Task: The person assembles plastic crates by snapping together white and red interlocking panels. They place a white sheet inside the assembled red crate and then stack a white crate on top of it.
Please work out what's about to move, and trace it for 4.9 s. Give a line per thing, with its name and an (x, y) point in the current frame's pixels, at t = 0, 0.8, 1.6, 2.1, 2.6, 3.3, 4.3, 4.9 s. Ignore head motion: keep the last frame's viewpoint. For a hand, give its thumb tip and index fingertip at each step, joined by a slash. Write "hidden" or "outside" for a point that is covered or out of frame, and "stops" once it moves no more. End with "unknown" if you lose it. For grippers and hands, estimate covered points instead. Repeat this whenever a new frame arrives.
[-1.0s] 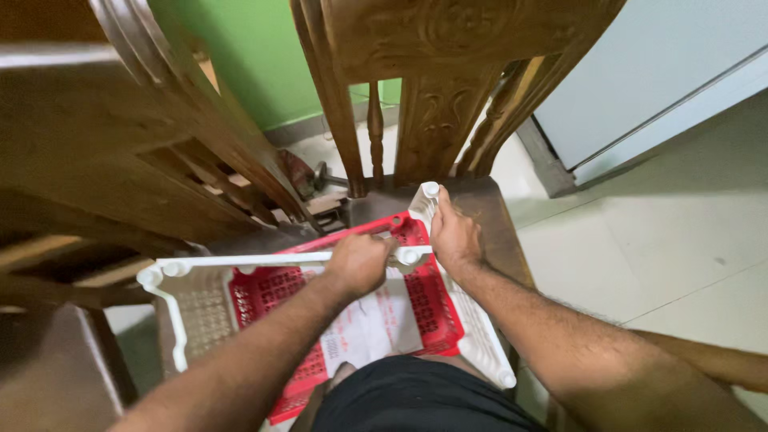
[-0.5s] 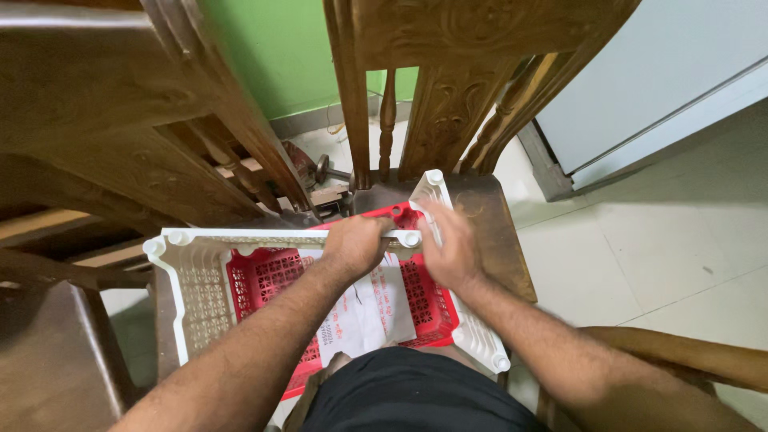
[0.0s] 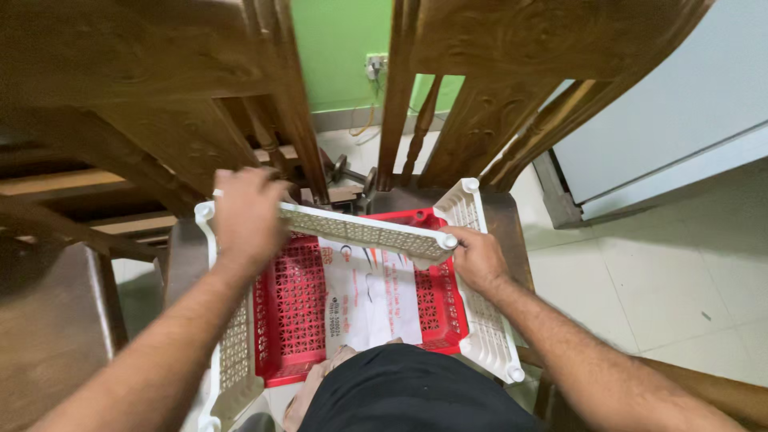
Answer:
white lattice plastic crate panel: (344, 229) (327, 266) (346, 244) (336, 283) (353, 262) hidden (364, 276) (346, 282)
left hand: (279, 219)/(282, 192) (219, 219)/(235, 207) (258, 255)/(234, 220) (246, 251)/(236, 241) (252, 238)/(246, 212) (257, 237)/(248, 211) (257, 247)/(248, 212) (257, 246)/(249, 210)
right hand: (461, 245)/(443, 230) (410, 322)/(409, 300) (300, 215)/(291, 209) (285, 229)/(295, 216) (275, 224)/(276, 214) (286, 235)/(284, 231) (296, 224)/(301, 219) (297, 219)/(305, 213)

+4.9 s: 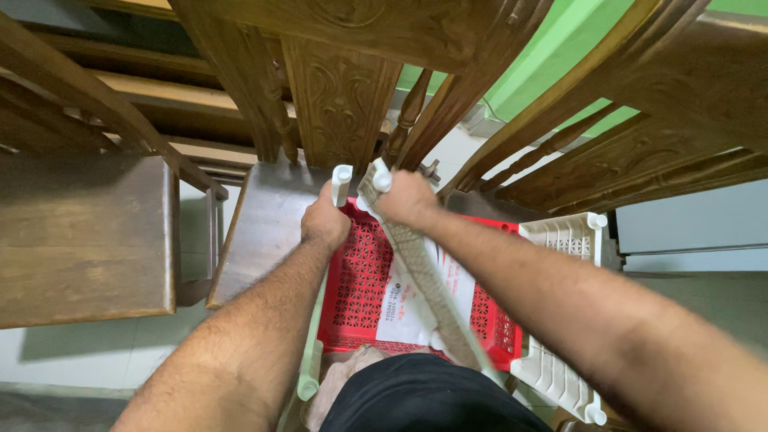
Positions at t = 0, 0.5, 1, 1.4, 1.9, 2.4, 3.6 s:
white lattice plastic crate panel: (422, 274) (439, 218) (454, 241) (499, 231) (511, 201) (405, 244) outside
left hand: (339, 218)/(335, 179) (340, 218)/(337, 182) (344, 222)/(328, 195) (387, 169)/(384, 149) (347, 148)/(371, 164) (201, 299)/(241, 281) outside
right hand: (386, 199)/(392, 194) (391, 195)/(388, 190) (438, 164)/(432, 162) (479, 161)/(466, 156) (582, 204)/(635, 153) (575, 248)/(593, 221) outside/(259, 429)

